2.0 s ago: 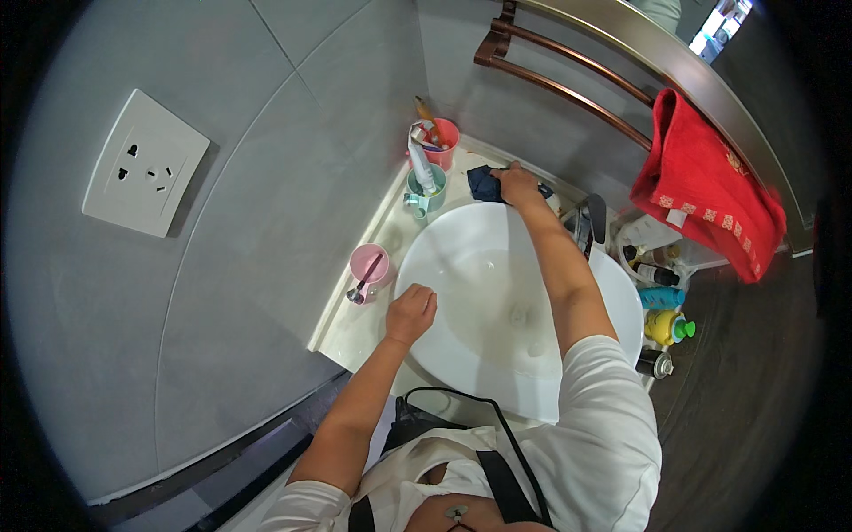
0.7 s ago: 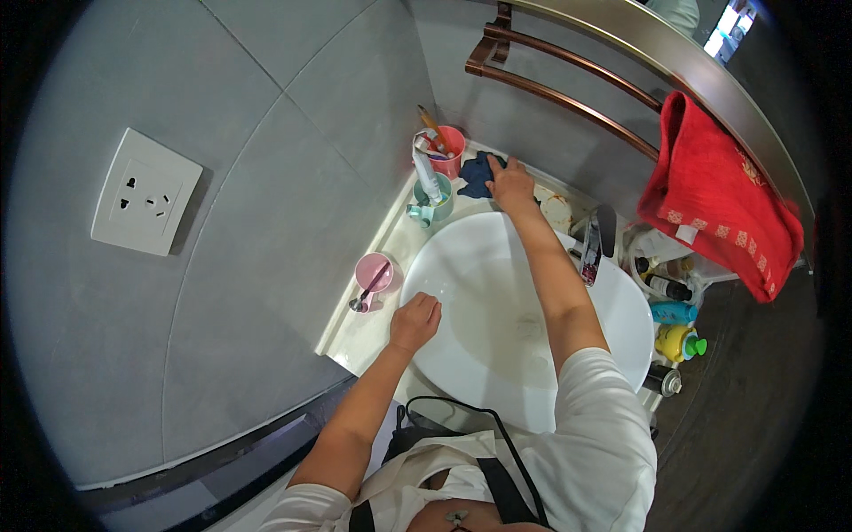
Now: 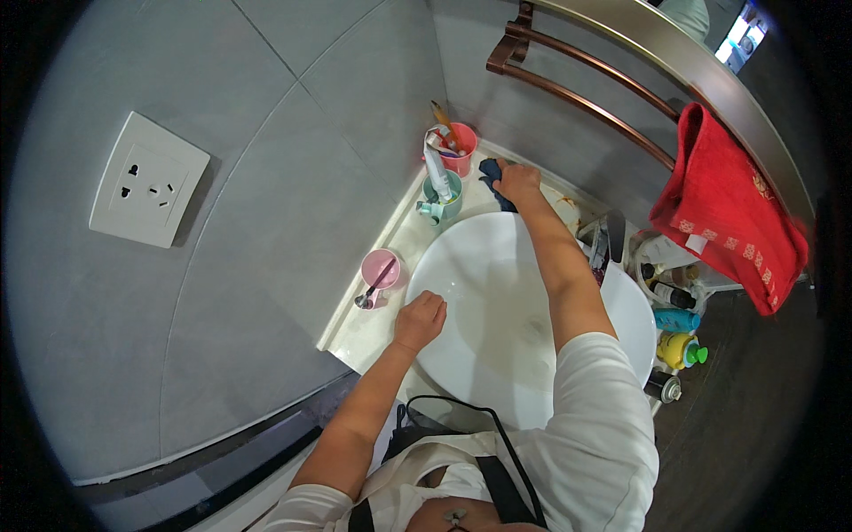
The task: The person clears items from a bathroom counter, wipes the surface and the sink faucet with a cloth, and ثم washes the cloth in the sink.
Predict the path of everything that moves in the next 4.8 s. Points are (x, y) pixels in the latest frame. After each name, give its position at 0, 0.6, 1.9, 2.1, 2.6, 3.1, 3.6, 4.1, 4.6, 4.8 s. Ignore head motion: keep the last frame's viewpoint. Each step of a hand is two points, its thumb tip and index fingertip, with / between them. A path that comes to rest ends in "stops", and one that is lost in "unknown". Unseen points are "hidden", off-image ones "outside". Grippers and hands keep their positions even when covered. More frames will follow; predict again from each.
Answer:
dark blue cloth: (493, 180) (483, 172) (476, 189) (481, 202) (509, 202) (444, 330) (387, 360) (378, 353) stops
left hand: (444, 304)/(439, 306) (446, 306)/(442, 307) (443, 303)/(440, 305) (445, 301)/(440, 303) (448, 299)/(445, 297) (426, 334)/(426, 327) (386, 339)/(379, 322) (398, 340)/(400, 331) (405, 332)/(408, 325) (409, 334)/(412, 327)
right hand: (499, 185)/(504, 166) (488, 171)/(490, 162) (493, 193)/(477, 189) (504, 202)/(490, 200) (531, 204)/(519, 201) (480, 287)/(467, 270) (417, 328)/(416, 309) (454, 228)/(458, 217) (424, 214)/(435, 211) (425, 214)/(436, 207)

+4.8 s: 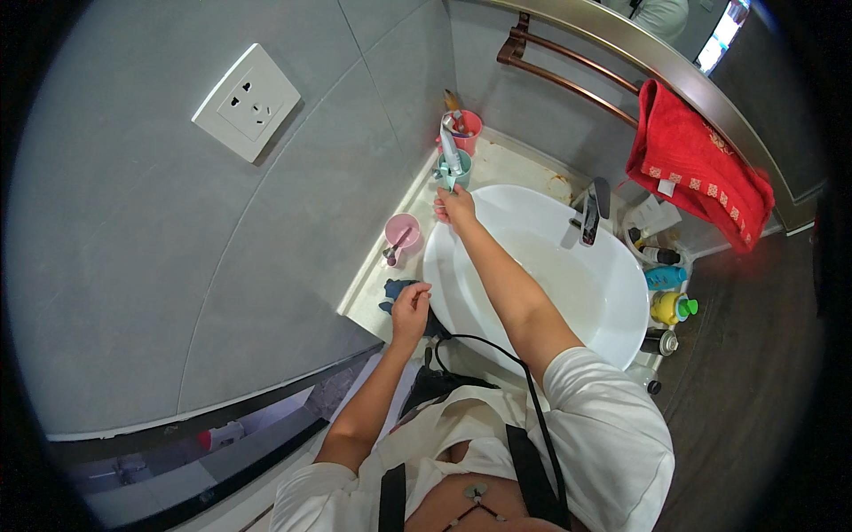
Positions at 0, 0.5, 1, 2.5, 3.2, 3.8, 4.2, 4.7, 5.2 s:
green cup with toothbrushes: (454, 170) (440, 173) (440, 170) (451, 292) (434, 319) (435, 314) (421, 307) (433, 299) (451, 294)
white toothpaste tube: (449, 146) (430, 148) hidden hidden hidden hidden hidden (527, 298) (529, 273)
left hand: (424, 293)/(427, 287) (420, 298)/(424, 293) (430, 281)/(415, 260) (442, 298)/(429, 279) (430, 329)/(413, 299) (429, 328)/(414, 297) (409, 316)/(400, 295) (418, 306)/(408, 284) (442, 304)/(429, 273)
right hand: (435, 190)/(443, 186) (435, 203)/(436, 197) (440, 206)/(437, 199) (454, 316)/(444, 311) (500, 283)/(506, 258) (491, 301)/(493, 278) (522, 299)/(528, 283) (518, 303)/(524, 288) (528, 282)/(530, 258)

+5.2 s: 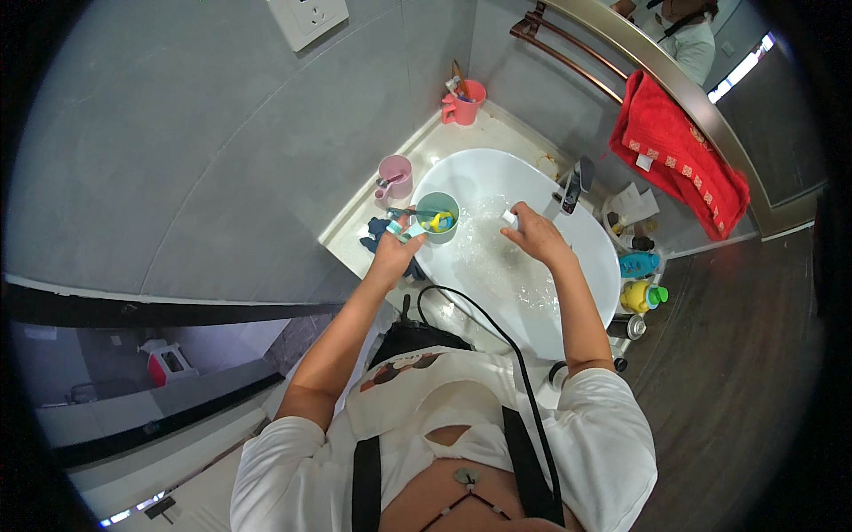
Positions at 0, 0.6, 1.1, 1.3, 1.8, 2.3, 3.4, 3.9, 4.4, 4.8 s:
green cup with toothbrushes: (437, 217) (459, 221) (461, 219) (463, 211) (452, 217) (446, 212) (450, 215) stops
white toothpaste tube: (511, 218) (472, 209) hidden hidden hidden (535, 235) (549, 191) (557, 202) (588, 191) (562, 237)
left hand: (424, 238)/(416, 210) (446, 239)/(440, 213) (449, 237)/(442, 213) (447, 230)/(442, 204) (439, 235)/(434, 210) (433, 230)/(426, 206) (439, 234)/(434, 208) stops
right hand: (508, 236)/(512, 216) (482, 223)/(476, 199) (484, 191)/(480, 181) (501, 188)/(501, 179) (511, 276)/(510, 263) (518, 240)/(528, 227) (563, 184)/(553, 178) (576, 192)/(574, 185) (603, 185)/(599, 177) (575, 228)/(568, 226)

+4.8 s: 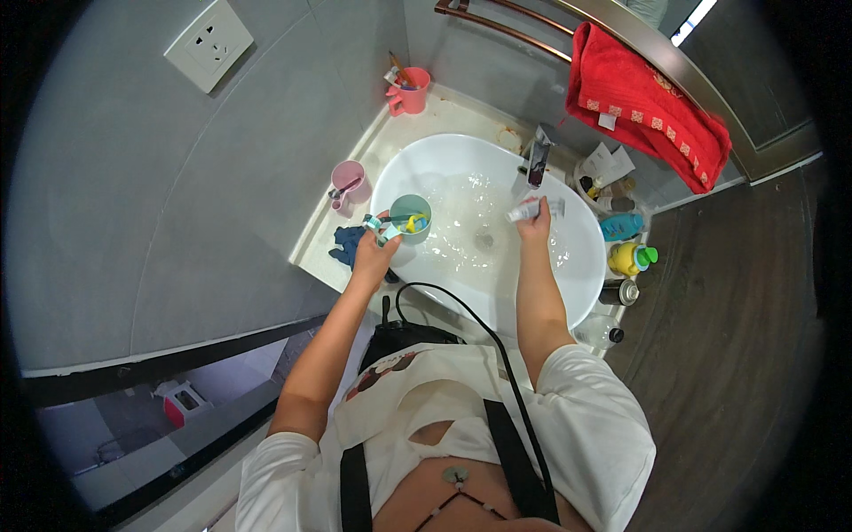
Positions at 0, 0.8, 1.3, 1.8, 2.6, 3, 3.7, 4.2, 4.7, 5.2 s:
white toothpaste tube: (535, 209) (547, 197) (511, 202) (514, 202) (485, 191) (416, 216) (408, 218) (397, 220) (386, 223) (388, 211)
right hand: (547, 198)/(540, 197) (579, 203)/(559, 193) (533, 187)/(517, 186) (530, 182)/(520, 181) (497, 183)/(491, 173) (429, 212)/(417, 200) (541, 155)/(551, 133) (502, 178)/(501, 162) (433, 129)/(430, 108) (428, 105)/(432, 94)

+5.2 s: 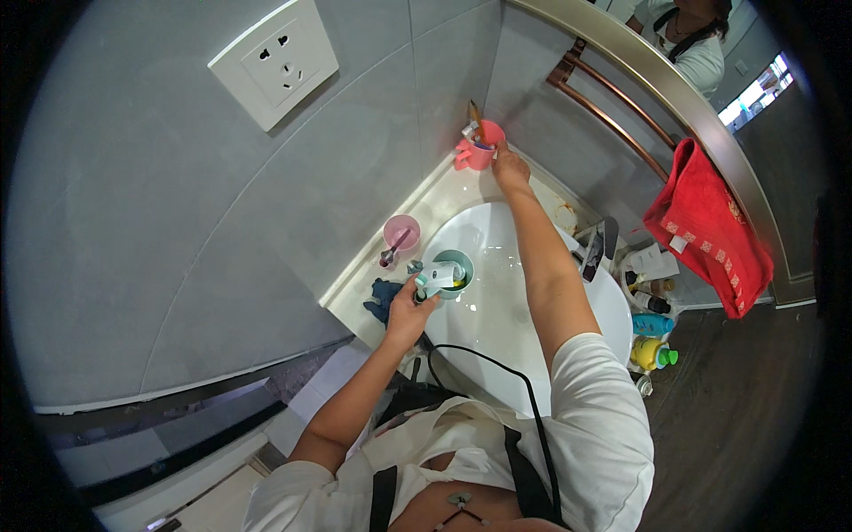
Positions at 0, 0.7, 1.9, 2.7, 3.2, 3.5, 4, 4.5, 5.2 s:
dark blue cloth: (382, 301) (382, 301) (388, 308) (494, 243) (508, 176) (479, 161) (433, 208) (475, 148) (476, 186)
green cup with toothbrushes: (451, 274) (456, 247) (343, 345) (357, 330) (354, 301) stops
white toothpaste tube: (438, 275) (444, 245) (327, 346) (342, 331) (339, 304) stops
coral red cup with brushes: (482, 144) (561, 199) (567, 203) stops
left hand: (435, 297)/(428, 275) (446, 269)/(439, 250) (339, 372)/(327, 353) (346, 359)/(341, 343) (342, 330)/(337, 314) (341, 335)/(331, 315) (342, 328)/(331, 309) (337, 329)/(328, 312) (343, 330)/(336, 316)
right hand: (494, 159)/(499, 148) (559, 210)/(567, 211) (402, 320)/(389, 304) (499, 241)/(504, 215) (506, 194)/(524, 174) (483, 173)/(484, 148) (451, 207)/(433, 201) (479, 153)/(483, 130) (489, 181)/(483, 161)

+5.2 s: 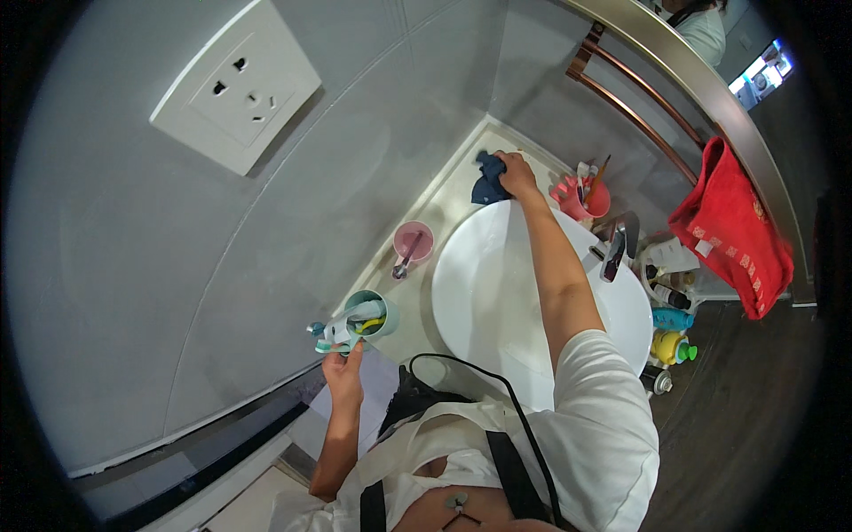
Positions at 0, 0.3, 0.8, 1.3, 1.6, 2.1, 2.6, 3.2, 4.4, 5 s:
dark blue cloth: (489, 181) (475, 180) (468, 160) (439, 216) (451, 208) (451, 208) (451, 208) (441, 211) (472, 175) (426, 236)
green cup with toothbrushes: (369, 315) (362, 326) (359, 320) (368, 326) (372, 326) (387, 314) (430, 228) (394, 284) (398, 304) (394, 318)
white toothpaste tube: (353, 319) (344, 332) (341, 327) (349, 332) (354, 330) (368, 317) (413, 229) (377, 293) (379, 311) (376, 325)
light pink cup with toothbrush: (413, 243) (413, 243) (413, 243) (413, 243) (412, 241) (493, 172) (536, 173) stops
left hand: (359, 345)/(351, 330) (352, 356)/(344, 342) (350, 350)/(345, 337) (358, 358)/(347, 339) (360, 357)/(352, 340) (373, 343)/(365, 327) (416, 261)/(410, 243) (382, 317)/(372, 300) (386, 338)/(376, 321) (381, 352)/(372, 336)
right hand: (501, 173)/(493, 152) (486, 166)/(485, 153) (472, 170)/(481, 148) (433, 204)/(436, 195) (417, 227)/(413, 216) (509, 177)/(510, 156) (538, 182)/(553, 167) (454, 213)/(459, 200) (462, 189)/(453, 177) (420, 234)/(404, 228)

